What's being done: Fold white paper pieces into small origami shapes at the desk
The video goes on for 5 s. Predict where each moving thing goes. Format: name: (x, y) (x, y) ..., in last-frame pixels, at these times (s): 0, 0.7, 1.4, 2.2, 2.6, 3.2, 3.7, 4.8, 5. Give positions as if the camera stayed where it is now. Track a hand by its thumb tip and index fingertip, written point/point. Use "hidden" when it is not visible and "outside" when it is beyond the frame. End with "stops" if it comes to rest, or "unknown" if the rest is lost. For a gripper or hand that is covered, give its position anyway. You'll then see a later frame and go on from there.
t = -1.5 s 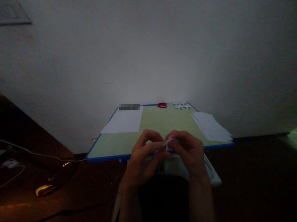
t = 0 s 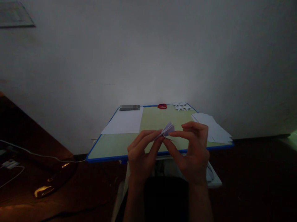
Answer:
folded white origami paper: (166, 131) (167, 131) (167, 132) (167, 135) (167, 135) (168, 135) (168, 136) (167, 139) (166, 139)
left hand: (163, 139)/(164, 133) (162, 139)/(165, 134) (164, 140)/(163, 137) (165, 141)/(166, 135) (164, 142)/(164, 138) (166, 140)/(164, 139) (166, 140)/(164, 138) (169, 143)/(171, 139) (169, 142)/(170, 139)
right hand: (167, 140)/(171, 135) (166, 139)/(165, 136) (172, 138)/(181, 122) (172, 136)/(174, 134) (172, 135)/(174, 135) (172, 135)/(176, 135) (172, 136)/(174, 128) (175, 135)/(176, 137) (175, 134)/(176, 137)

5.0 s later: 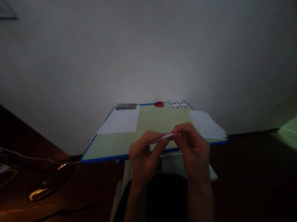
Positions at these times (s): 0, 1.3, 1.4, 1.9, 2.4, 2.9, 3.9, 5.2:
folded white origami paper: (164, 138) (160, 136) (160, 137) (168, 133) (165, 140) (164, 139) (166, 139) (164, 148)
left hand: (167, 141)/(168, 138) (169, 139)/(169, 140) (167, 138)/(167, 141) (164, 133)/(168, 138) (162, 135)/(162, 147) (165, 135)/(164, 148) (166, 136)/(167, 145) (165, 140)/(162, 154)
right hand: (173, 133)/(174, 136) (171, 131)/(170, 132) (170, 132)/(169, 133) (176, 125)/(175, 125) (166, 130)/(167, 130) (165, 132)/(168, 136) (167, 133)/(171, 141) (166, 131)/(168, 154)

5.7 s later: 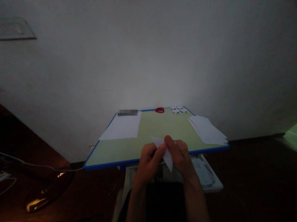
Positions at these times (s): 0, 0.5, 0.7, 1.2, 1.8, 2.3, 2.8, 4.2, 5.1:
folded white origami paper: (166, 154) (165, 154) (166, 155) (160, 158) (160, 150) (159, 149) (163, 145) (158, 144) (158, 142)
left hand: (164, 145)/(162, 159) (163, 141)/(159, 157) (165, 143)/(163, 156) (160, 146)/(154, 159) (157, 143)/(153, 155) (154, 141)/(152, 151) (164, 146)/(164, 144) (159, 143)/(160, 141) (154, 140)/(156, 138)
right hand: (167, 139)/(164, 150) (163, 140)/(168, 157) (165, 140)/(169, 156) (163, 146)/(166, 164) (160, 150)/(171, 164) (161, 147)/(161, 150) (165, 146)/(165, 143) (165, 148)/(166, 140) (166, 144)/(168, 133)

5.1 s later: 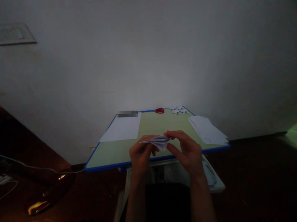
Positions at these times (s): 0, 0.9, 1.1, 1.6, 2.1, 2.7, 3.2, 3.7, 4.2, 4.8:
folded white origami paper: (159, 142) (161, 142) (159, 141) (157, 134) (159, 141) (155, 132) (156, 132) (160, 137) (156, 140) (160, 143)
left hand: (155, 141)/(157, 139) (153, 142)/(153, 141) (151, 138)/(149, 134) (152, 135)/(149, 127) (157, 138)/(149, 135) (157, 138)/(149, 126) (158, 137)/(150, 126) (158, 138)/(156, 139) (161, 139)/(156, 139) (164, 142)/(161, 139)
right hand: (167, 145)/(168, 134) (171, 142)/(168, 138) (169, 141)/(166, 138) (166, 138)/(164, 136) (165, 140)/(163, 134) (164, 140)/(162, 132) (165, 141)/(167, 142) (166, 140)/(168, 137) (164, 141)/(164, 133) (167, 140)/(166, 132)

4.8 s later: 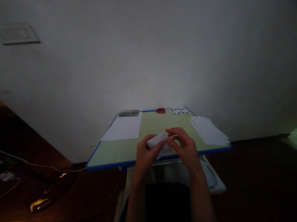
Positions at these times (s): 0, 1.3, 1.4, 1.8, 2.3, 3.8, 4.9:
folded white origami paper: (161, 143) (160, 145) (160, 145) (159, 145) (161, 141) (167, 151) (166, 149)
left hand: (165, 142)/(161, 139) (161, 139)/(161, 137) (162, 141)/(161, 137) (164, 143)/(161, 135) (165, 141)/(162, 133) (169, 144)/(168, 142) (170, 144)/(168, 140)
right hand: (168, 139)/(167, 132) (167, 143)/(166, 145) (166, 143)/(165, 143) (166, 143)/(164, 143) (169, 139)/(166, 134) (169, 139)/(169, 135) (170, 138)/(169, 134)

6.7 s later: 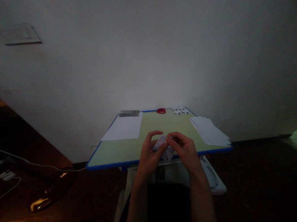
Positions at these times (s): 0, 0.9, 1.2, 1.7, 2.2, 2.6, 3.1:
folded white origami paper: (165, 148) (163, 142) (162, 142) (162, 145) (165, 148) stops

